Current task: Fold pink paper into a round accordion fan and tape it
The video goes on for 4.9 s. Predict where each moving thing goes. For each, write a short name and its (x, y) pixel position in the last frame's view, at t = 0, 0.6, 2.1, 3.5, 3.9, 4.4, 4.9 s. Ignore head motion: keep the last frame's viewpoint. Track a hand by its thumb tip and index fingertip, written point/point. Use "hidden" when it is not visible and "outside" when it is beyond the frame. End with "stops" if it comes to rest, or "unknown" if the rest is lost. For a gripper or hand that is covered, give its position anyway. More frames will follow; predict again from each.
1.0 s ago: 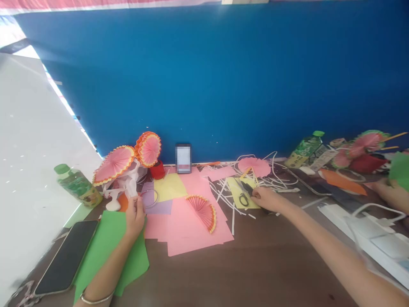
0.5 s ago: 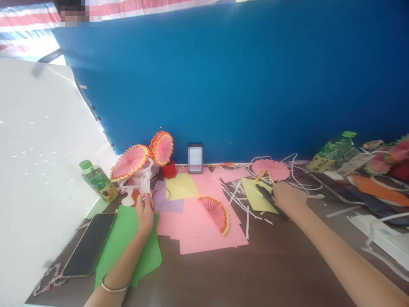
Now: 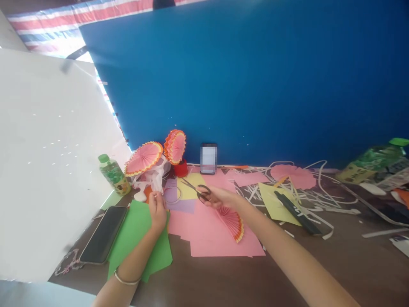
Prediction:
black-handled scissors: (199, 191) (178, 180) (270, 199) (281, 211) stops
left hand: (159, 193)/(161, 197) (161, 193)/(164, 198) (191, 210)/(193, 215) (214, 213)/(214, 218) (214, 209)/(214, 214) (218, 212)/(214, 216) (213, 208)/(212, 212)
right hand: (196, 187)/(203, 196) (177, 175)/(182, 184) (261, 195)/(274, 202) (232, 210)/(232, 215) (233, 213)/(234, 219) (232, 215)/(229, 219) (232, 216)/(232, 222)

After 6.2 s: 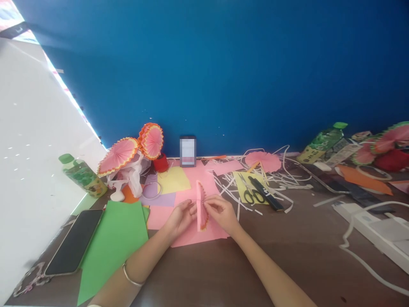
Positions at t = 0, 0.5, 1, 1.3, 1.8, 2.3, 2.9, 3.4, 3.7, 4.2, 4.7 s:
pink pleated paper fan with orange and yellow edge: (201, 207) (200, 206) (199, 215) (199, 216) (196, 216) stops
left hand: (192, 201)/(190, 203) (191, 198)/(190, 202) (193, 202)/(194, 209) (189, 202)/(192, 205) (184, 194)/(187, 197) (176, 203)/(180, 199) (184, 206)/(183, 211) (193, 209)/(196, 207) (193, 210)/(196, 205) (197, 209)/(199, 212) (196, 207)/(198, 209)
right hand: (205, 204)/(203, 206) (203, 208)/(200, 210) (206, 211)/(198, 211) (208, 212)/(196, 214) (203, 216)/(192, 213) (202, 217)/(192, 216) (200, 215)/(192, 215) (198, 213)/(194, 217) (198, 210)/(192, 213) (196, 204)/(197, 209) (199, 204)/(196, 207)

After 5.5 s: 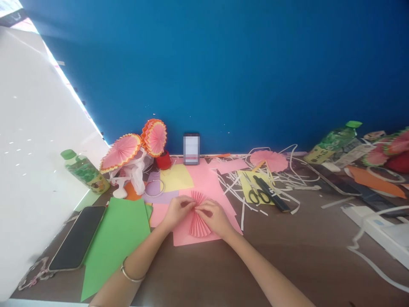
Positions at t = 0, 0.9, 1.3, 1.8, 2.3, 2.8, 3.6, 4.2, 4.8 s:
right hand: (197, 210)/(194, 212) (197, 206)/(197, 210) (196, 207)/(193, 209) (196, 204)/(192, 203) (197, 204)/(197, 207) (196, 203)/(194, 206) (197, 204)/(191, 204) (199, 203)/(199, 208) (199, 205)/(192, 204)

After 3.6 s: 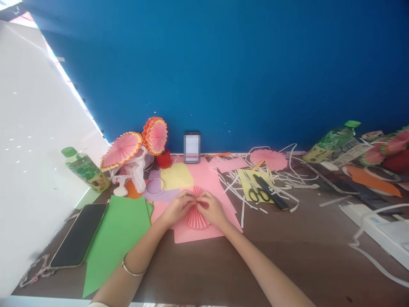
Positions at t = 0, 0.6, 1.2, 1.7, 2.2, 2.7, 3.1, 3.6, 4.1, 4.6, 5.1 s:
left hand: (194, 202)/(199, 204) (192, 200)/(195, 202) (192, 200)/(195, 202) (192, 199)/(195, 202) (189, 198)/(192, 200) (189, 196)/(189, 200) (188, 192)/(186, 196) (191, 193)/(188, 198) (192, 203)/(193, 198) (193, 200)/(195, 201) (190, 198)/(192, 202)
right hand: (198, 202)/(192, 202) (200, 202)/(200, 206) (200, 203)/(193, 202) (200, 202)/(196, 206) (203, 203)/(200, 207) (207, 201)/(204, 205) (205, 203)/(201, 206) stops

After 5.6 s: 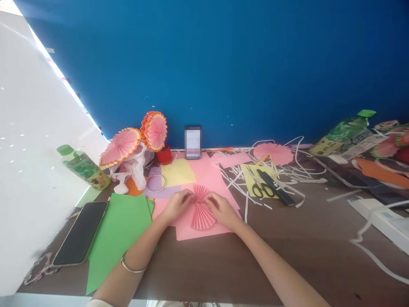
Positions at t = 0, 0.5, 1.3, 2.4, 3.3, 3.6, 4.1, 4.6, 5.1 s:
pink pleated paper fan with orange and yellow edge: (201, 207) (200, 207) (199, 209) (205, 214) (210, 216) (208, 214) (207, 213) (205, 208) (206, 208)
left hand: (193, 196)/(194, 201) (193, 196)/(196, 200) (194, 190)/(193, 197) (203, 202)/(205, 208) (206, 212)/(208, 216) (203, 203)/(206, 207) (204, 205)/(208, 205) (196, 205)/(201, 208) (200, 200)/(197, 208)

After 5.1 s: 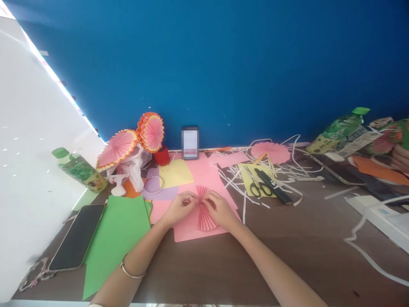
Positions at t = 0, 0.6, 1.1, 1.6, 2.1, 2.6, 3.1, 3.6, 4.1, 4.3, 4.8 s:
left hand: (197, 200)/(195, 209) (195, 193)/(197, 201) (199, 200)/(200, 198) (202, 204)/(205, 202) (200, 198)/(202, 203) (198, 197)/(200, 206) (198, 199)/(202, 201) (196, 200)/(200, 200) stops
right hand: (205, 200)/(203, 205) (206, 200)/(203, 205) (205, 200)/(204, 204) (203, 201)/(203, 205) (207, 199)/(203, 198) (204, 200)/(199, 197) (202, 200)/(200, 204) (202, 201)/(197, 201) (201, 199)/(195, 196) (202, 198)/(197, 199) (200, 201)/(196, 203)

